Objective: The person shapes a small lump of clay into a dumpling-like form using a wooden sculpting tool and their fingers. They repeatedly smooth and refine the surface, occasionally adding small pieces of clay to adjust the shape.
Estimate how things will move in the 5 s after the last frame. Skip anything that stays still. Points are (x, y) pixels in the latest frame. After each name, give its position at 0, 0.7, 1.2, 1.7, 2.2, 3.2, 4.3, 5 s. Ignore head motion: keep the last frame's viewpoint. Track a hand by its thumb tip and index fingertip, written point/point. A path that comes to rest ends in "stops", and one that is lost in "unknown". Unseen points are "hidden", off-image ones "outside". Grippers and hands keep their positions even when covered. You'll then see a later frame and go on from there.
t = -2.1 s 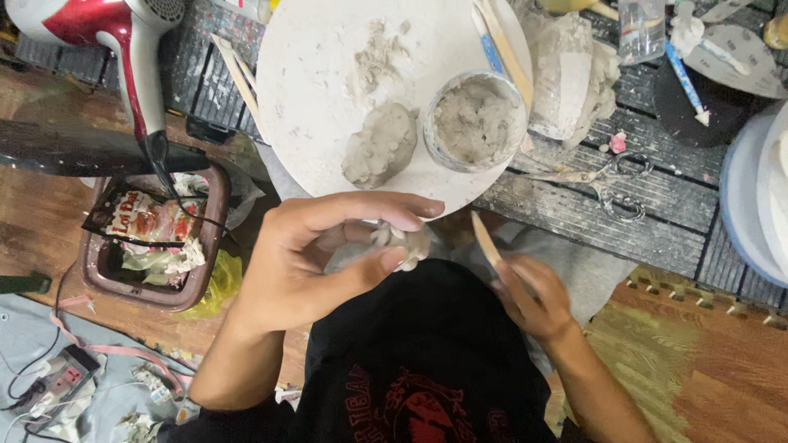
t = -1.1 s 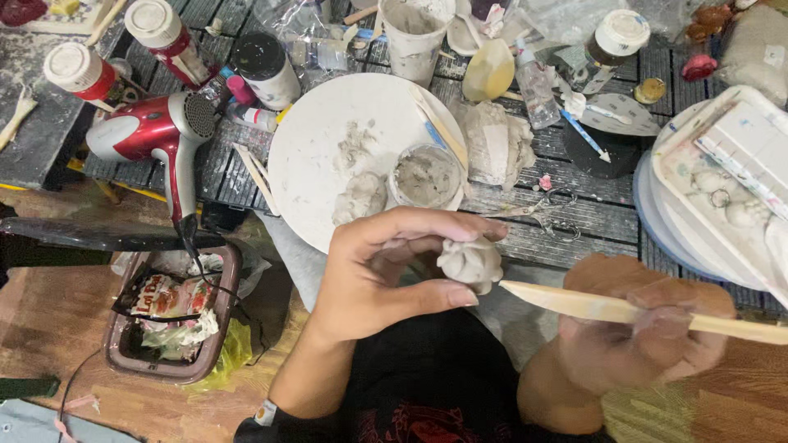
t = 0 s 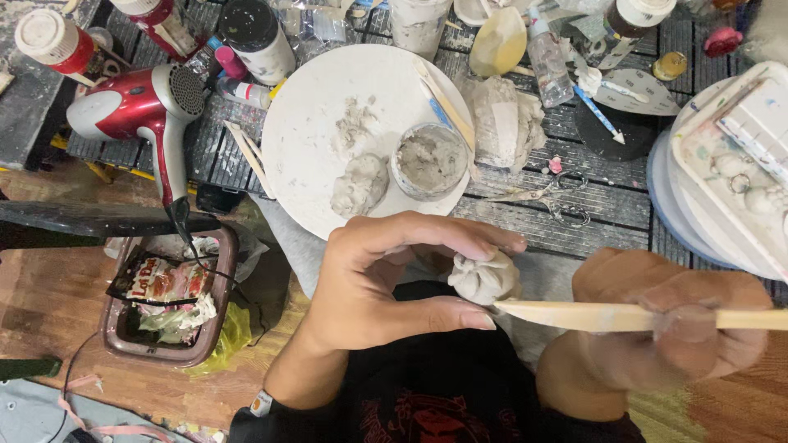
small sculpted grey clay figure: (484, 278) (487, 284) (490, 292) (499, 293) (499, 298) (472, 276) (471, 287) (469, 290)
wooden sculpting knife: (646, 317) (648, 314) (661, 320) (651, 323) (647, 323) (671, 295) (627, 289) (626, 285)
left hand: (478, 322)/(478, 262) (484, 332)/(481, 273) (497, 341)/(494, 270) (510, 340)/(509, 280) (501, 340)/(508, 286) (470, 313)/(487, 242) (472, 324)/(483, 256) (480, 325)/(485, 254)
right hand: (719, 310)/(681, 301) (695, 306)/(674, 305) (709, 318)/(712, 302) (698, 306)/(688, 306) (701, 307)/(677, 305) (765, 292)/(708, 274) (674, 275)/(651, 273) (662, 260)/(650, 265)

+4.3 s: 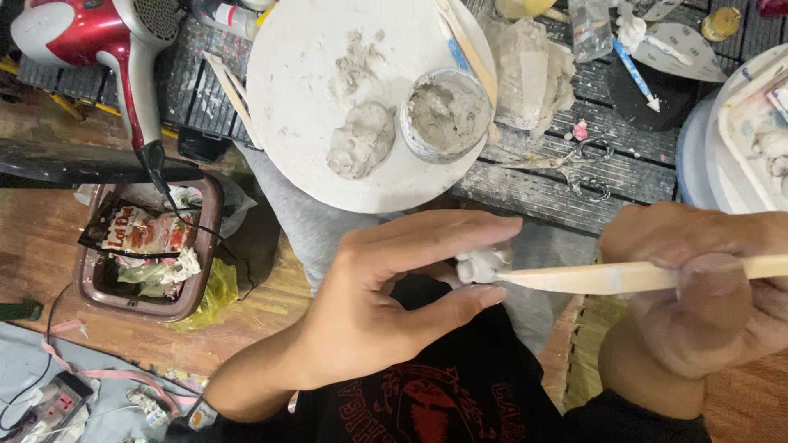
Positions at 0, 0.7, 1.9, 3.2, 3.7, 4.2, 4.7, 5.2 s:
small sculpted grey clay figure: (484, 265) (480, 267) (483, 278) (486, 299) stops
wooden sculpting knife: (650, 274) (651, 270) (643, 339) (652, 320) (653, 328) (641, 334) (641, 321) (642, 326)
left hand: (480, 304)/(501, 231) (489, 306)/(503, 229) (499, 350)/(500, 254) (492, 348)/(481, 256) (496, 349)/(477, 255) (497, 348)/(475, 253) stops
right hand: (709, 264)/(679, 259) (700, 247)/(682, 250) (665, 347)/(660, 325) (674, 321)/(653, 309) (683, 331)/(660, 309) (676, 334)/(648, 311) (670, 313)/(643, 303) (672, 323)/(644, 305)

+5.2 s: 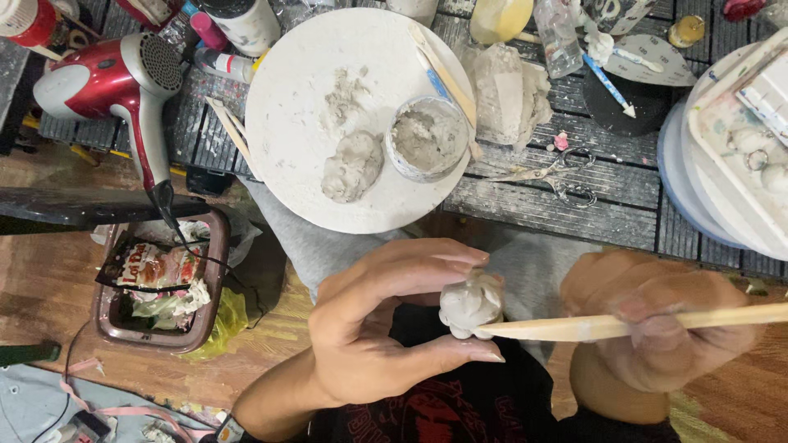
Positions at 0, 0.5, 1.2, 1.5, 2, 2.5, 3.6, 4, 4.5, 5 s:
small sculpted grey clay figure: (472, 304) (473, 305) (470, 308) (470, 311) (474, 315) (469, 307) (467, 294) (470, 303) (474, 314) (475, 324)
wooden sculpting knife: (633, 324) (632, 324) (643, 315) (632, 315) (639, 308) (632, 352) (649, 392) (626, 375) (624, 370) (643, 370)
left hand: (486, 354)/(458, 268) (486, 355)/(459, 274) (480, 354)/(460, 275) (480, 361)/(457, 284) (477, 372)/(466, 326) (486, 356)/(460, 267) (490, 339)/(459, 246) (494, 352)/(456, 275) (490, 366)/(461, 286) (483, 377)/(467, 291)
right hand: (660, 319)/(633, 304) (648, 321)/(628, 298) (672, 302)/(640, 291) (652, 316)/(611, 302) (668, 293)/(648, 275) (644, 362)/(634, 335) (647, 411)/(625, 378) (639, 385)/(623, 353) (627, 373)/(608, 349) (673, 372)/(641, 352)

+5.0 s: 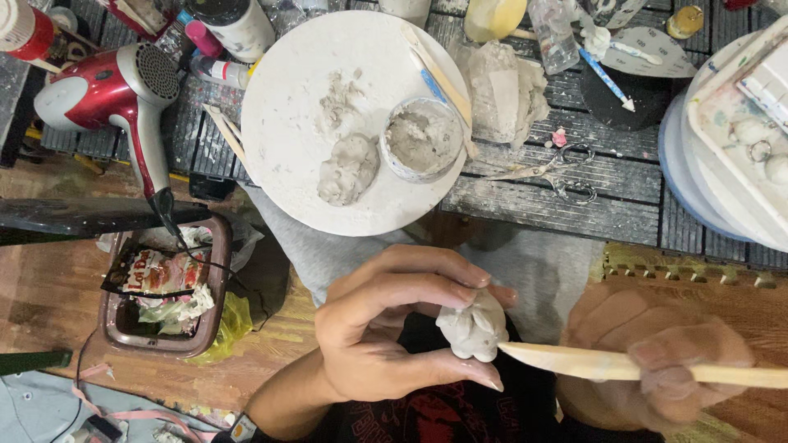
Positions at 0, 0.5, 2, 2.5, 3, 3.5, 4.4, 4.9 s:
small sculpted grey clay figure: (473, 325) (469, 319) (474, 311) (473, 310) (474, 317) (473, 318) (471, 295) (471, 298)
wooden sculpting knife: (645, 368) (656, 369) (647, 345) (638, 335) (641, 335) (639, 336) (624, 359) (630, 357)
left hand: (482, 379)/(464, 292) (480, 370)/(469, 279) (466, 357)/(474, 283) (463, 352)/(475, 282) (461, 352)/(478, 285) (460, 353)/(480, 287) (470, 346)/(472, 289) (469, 346)/(473, 288)
right hand: (676, 369)/(643, 349) (690, 385)/(669, 365) (697, 353)/(662, 338) (681, 347)/(645, 319) (690, 345)/(651, 321) (680, 337)/(647, 317) (647, 377)/(621, 344) (654, 371)/(623, 340)

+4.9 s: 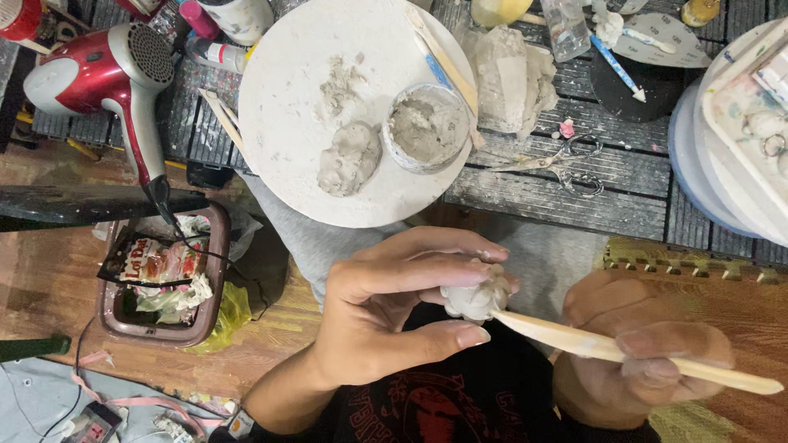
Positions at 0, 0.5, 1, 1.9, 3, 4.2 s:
wooden sculpting knife: (635, 354) (642, 356) (639, 347) (641, 340) (612, 351) (629, 362)
right hand: (659, 369)/(628, 336) (646, 360)/(624, 334) (655, 343)/(624, 327) (649, 336)/(621, 320) (624, 365)/(603, 334) (644, 379)/(611, 348)

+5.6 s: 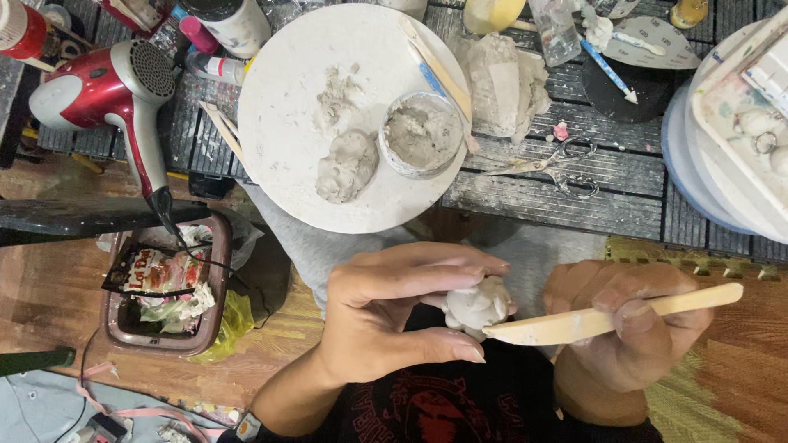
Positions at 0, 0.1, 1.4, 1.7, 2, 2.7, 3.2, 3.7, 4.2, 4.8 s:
small sculpted grey clay figure: (478, 306) (479, 307) (467, 286) (468, 290) (469, 293) (468, 310) (467, 313) (467, 313) (466, 313) (462, 286)
wooden sculpting knife: (612, 319) (615, 319) (600, 338) (618, 346) (622, 346) (630, 362) (639, 368) (637, 379) (594, 393) (644, 386)
left hand: (471, 362)/(471, 288) (471, 362)/(471, 290) (461, 321)/(448, 230) (461, 325)/(448, 230) (463, 330)/(450, 233) (463, 369)/(459, 263) (464, 376)/(454, 258) (470, 373)/(449, 250) (470, 374)/(446, 251) (447, 308)/(443, 261)
right hand: (637, 307)/(612, 299) (637, 309)/(611, 301) (613, 352)/(598, 323) (630, 361)/(603, 330) (636, 359)/(609, 331) (649, 375)/(617, 349) (664, 382)/(625, 355) (648, 393)/(620, 361) (590, 396)/(615, 391) (681, 432)/(659, 395)

